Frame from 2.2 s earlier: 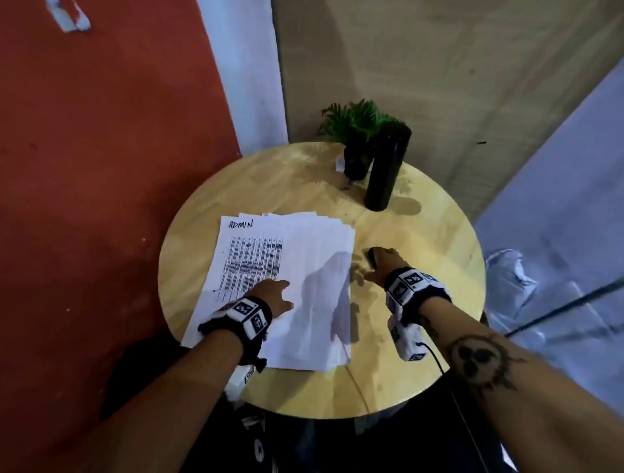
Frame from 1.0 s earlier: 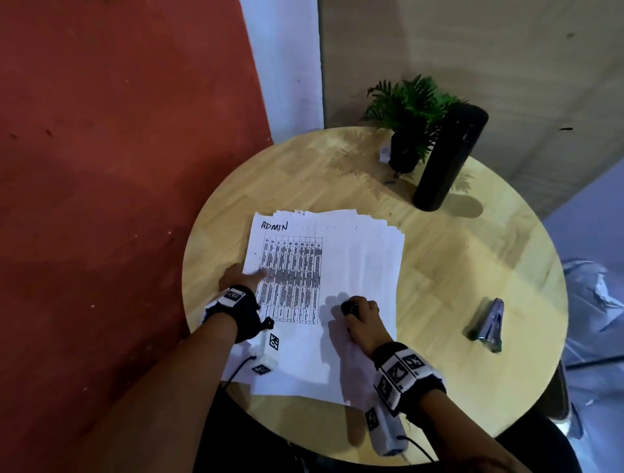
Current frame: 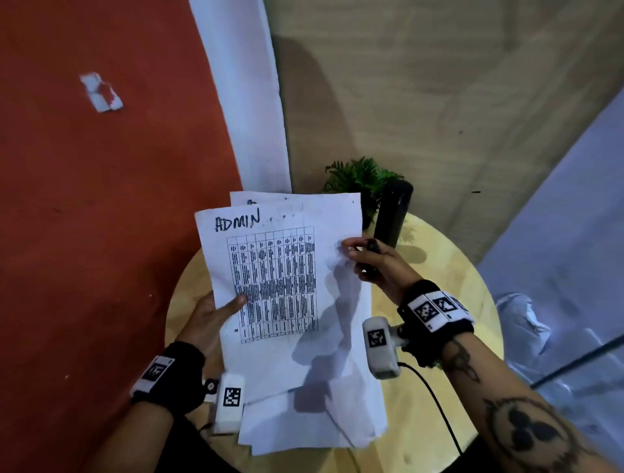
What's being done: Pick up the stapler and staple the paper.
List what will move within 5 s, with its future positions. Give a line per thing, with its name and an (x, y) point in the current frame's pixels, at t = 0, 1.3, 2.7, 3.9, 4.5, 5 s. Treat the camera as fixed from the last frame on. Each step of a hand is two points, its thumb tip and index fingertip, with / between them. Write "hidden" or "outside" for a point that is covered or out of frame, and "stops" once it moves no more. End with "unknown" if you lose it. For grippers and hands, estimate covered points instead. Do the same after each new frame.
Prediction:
small black staple remover: (370, 256) (426, 207) (365, 211) (364, 215) (393, 215) (369, 213)
printed ADMIN paper set: (288, 293) (272, 271) (297, 306) (308, 298) (320, 292) (317, 298)
left hand: (250, 293)/(245, 285) (375, 138)/(342, 124) (362, 198)/(365, 187) (347, 206)/(353, 199) (333, 206)/(338, 210) (338, 206)/(340, 220)
right hand: (348, 254)/(344, 243) (394, 208)/(376, 199) (362, 221)/(345, 180) (353, 217)/(340, 195) (401, 198)/(376, 194) (341, 210)/(353, 199)

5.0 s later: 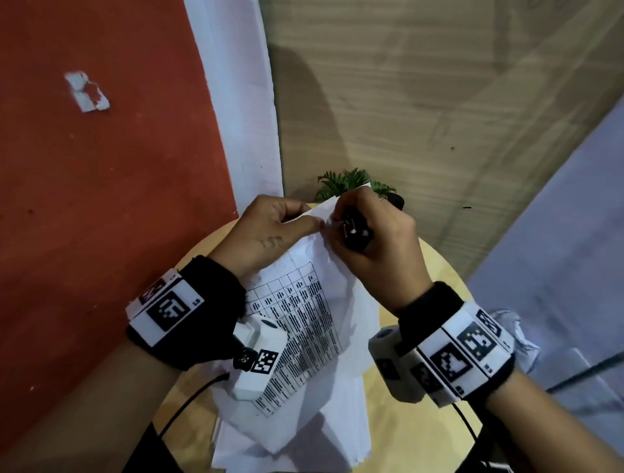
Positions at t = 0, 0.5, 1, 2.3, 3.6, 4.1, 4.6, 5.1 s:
small black staple remover: (355, 228) (350, 228) (360, 224) (375, 230) (383, 235) (333, 242) (323, 245) (326, 248)
printed ADMIN paper set: (297, 317) (290, 320) (301, 322) (300, 309) (289, 290) (275, 297) (269, 321) (271, 333)
left hand: (323, 219)/(324, 234) (334, 221)/(323, 238) (330, 221)/(331, 227) (331, 222)/(330, 223) (305, 240)/(306, 230) (300, 230)/(308, 227) (313, 239)/(304, 246) (313, 247)/(300, 253)
right hand: (326, 225)/(339, 213) (326, 229)/(330, 219) (324, 229)/(336, 220) (345, 226)/(355, 215) (351, 230)/(369, 222) (312, 264)/(323, 217) (316, 256)/(299, 221) (319, 258)/(293, 226)

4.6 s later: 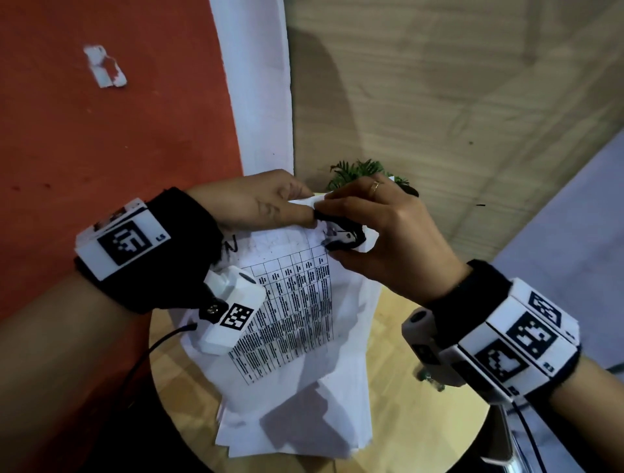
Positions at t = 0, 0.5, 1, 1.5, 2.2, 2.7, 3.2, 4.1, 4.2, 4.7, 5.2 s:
small black staple remover: (341, 231) (344, 234) (347, 229) (350, 232) (350, 230) (353, 242) (353, 246) (375, 216) (374, 217) (384, 211) (418, 273)
printed ADMIN paper set: (283, 304) (285, 316) (288, 312) (280, 314) (275, 313) (283, 316) (282, 316) (308, 293) (309, 294) (310, 281) (291, 288)
left hand: (332, 224)/(320, 232) (331, 232)/(317, 238) (322, 219)/(307, 227) (322, 210)/(310, 234) (325, 224)/(314, 235) (326, 240)/(339, 233) (321, 248)/(345, 242) (342, 221)/(356, 216) (341, 218)/(352, 212) (351, 207)/(359, 203) (306, 204)/(309, 205)
right hand: (333, 242)/(317, 205) (336, 243)/(312, 210) (334, 234)/(313, 201) (340, 233)/(315, 208) (337, 238)/(314, 208) (338, 245)/(321, 217) (338, 243)/(329, 228) (344, 229)/(353, 190) (345, 228)/(354, 190) (350, 213)/(363, 190) (396, 277)/(405, 264)

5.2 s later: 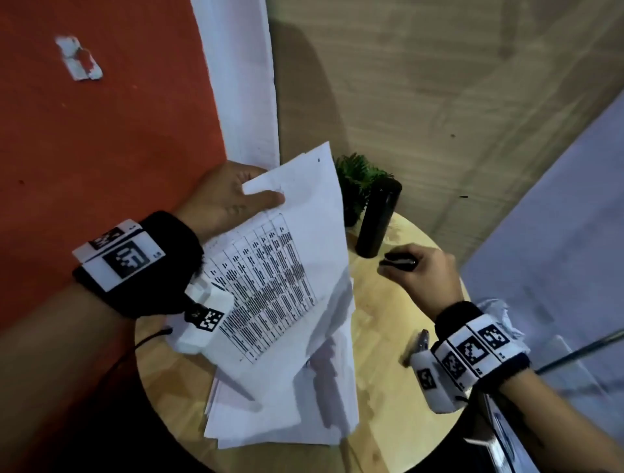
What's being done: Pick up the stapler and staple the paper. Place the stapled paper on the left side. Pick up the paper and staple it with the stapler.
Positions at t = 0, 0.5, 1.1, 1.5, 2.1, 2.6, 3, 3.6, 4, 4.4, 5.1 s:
small black staple remover: (400, 261) (376, 273) (355, 241) (313, 250) (307, 244) (320, 354) (356, 357) (336, 355) stops
printed ADMIN paper set: (273, 278) (247, 268) (297, 245) (275, 263) (262, 277) (249, 359) (280, 357) (204, 337) (202, 328) (193, 316) (178, 324)
printed ADMIN paper set: (297, 400) (297, 400) (297, 400) (297, 400) (297, 400) (297, 400) (297, 400) (297, 400) (297, 400) (297, 400) (339, 333)
left hand: (287, 195)/(289, 195) (280, 215)/(262, 217) (219, 181)/(204, 169) (218, 262)/(215, 259) (214, 277)/(230, 256) (219, 337)/(205, 337) (257, 326)/(233, 320) (186, 332)/(146, 307) (208, 327)/(181, 286) (208, 374)/(211, 314) (301, 311)/(280, 309)
right hand: (378, 266)/(387, 253) (360, 288)/(364, 266) (357, 262)/(338, 230) (309, 249)/(309, 243) (328, 249)/(306, 233) (313, 348)/(314, 364) (334, 356)/(346, 361) (327, 355)/(334, 359) (328, 356)/(332, 363) (328, 353)/(334, 351) (323, 351)/(333, 350)

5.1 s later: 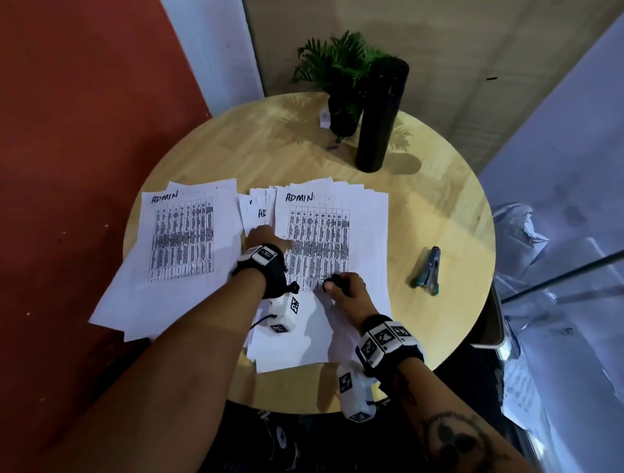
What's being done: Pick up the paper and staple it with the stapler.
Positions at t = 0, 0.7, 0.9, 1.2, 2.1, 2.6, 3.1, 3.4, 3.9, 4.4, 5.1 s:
small black staple remover: (336, 284) (368, 214) (361, 157) (357, 125) (377, 51) (416, 32) (423, 34) (363, 47) (354, 51) (351, 49) (373, 20)
printed ADMIN paper set: (324, 271) (324, 248) (321, 230) (302, 211) (194, 158) (193, 235) (215, 289) (224, 305) (218, 313) (221, 325) (238, 294)
left hand: (296, 241)/(275, 241) (288, 250)/(283, 242) (280, 237)/(278, 226) (263, 220)/(262, 213) (199, 62)/(184, 31) (317, 29)/(296, 29) (307, 39)/(276, 49) (309, 37)/(278, 52) (317, 39)/(292, 45) (315, 35)/(295, 33) (306, 25)/(305, 11)
right hand: (322, 281)/(334, 278) (349, 217)/(355, 213) (339, 169)/(346, 149) (344, 140)/(339, 129) (347, 107)/(328, 42) (363, 101)/(346, 18) (365, 65)/outside (337, 81)/outside (336, 62)/outside (327, 44)/outside (310, 48)/outside

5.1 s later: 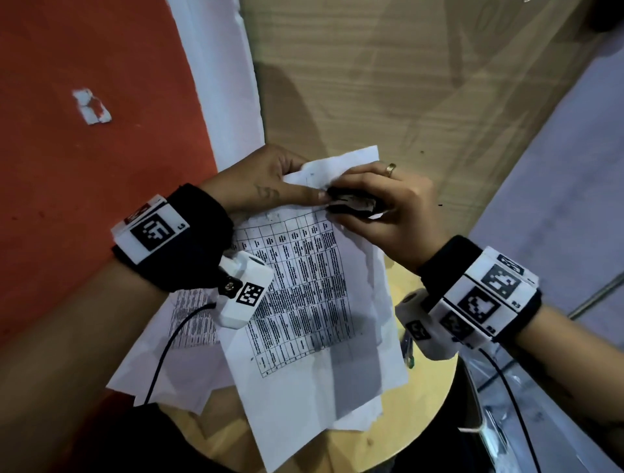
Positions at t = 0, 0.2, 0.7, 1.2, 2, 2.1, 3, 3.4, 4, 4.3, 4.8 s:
small black staple remover: (354, 202) (357, 196) (358, 206) (345, 224) (339, 194) (337, 193) (338, 198) (345, 191) (368, 190) (352, 180) (357, 174)
printed ADMIN paper set: (304, 297) (307, 290) (282, 288) (273, 277) (288, 269) (291, 274) (304, 283) (308, 279) (301, 267) stops
left hand: (329, 201)/(329, 196) (341, 199)/(326, 188) (309, 194)/(286, 204) (303, 191)/(293, 187) (318, 179)/(311, 184) (320, 180)/(313, 186) (333, 193)/(326, 194) (327, 185)/(319, 192) (316, 177)/(316, 185) (319, 172)/(306, 185) (320, 178)/(305, 191)
right hand: (331, 209)/(334, 185) (332, 203)/(337, 176) (337, 210)/(343, 192) (327, 230)/(335, 214) (319, 204)/(326, 171) (320, 201)/(322, 168) (329, 197)/(326, 181) (327, 194)/(332, 173) (379, 153)/(359, 178) (309, 192)/(329, 184) (319, 185)/(338, 171)

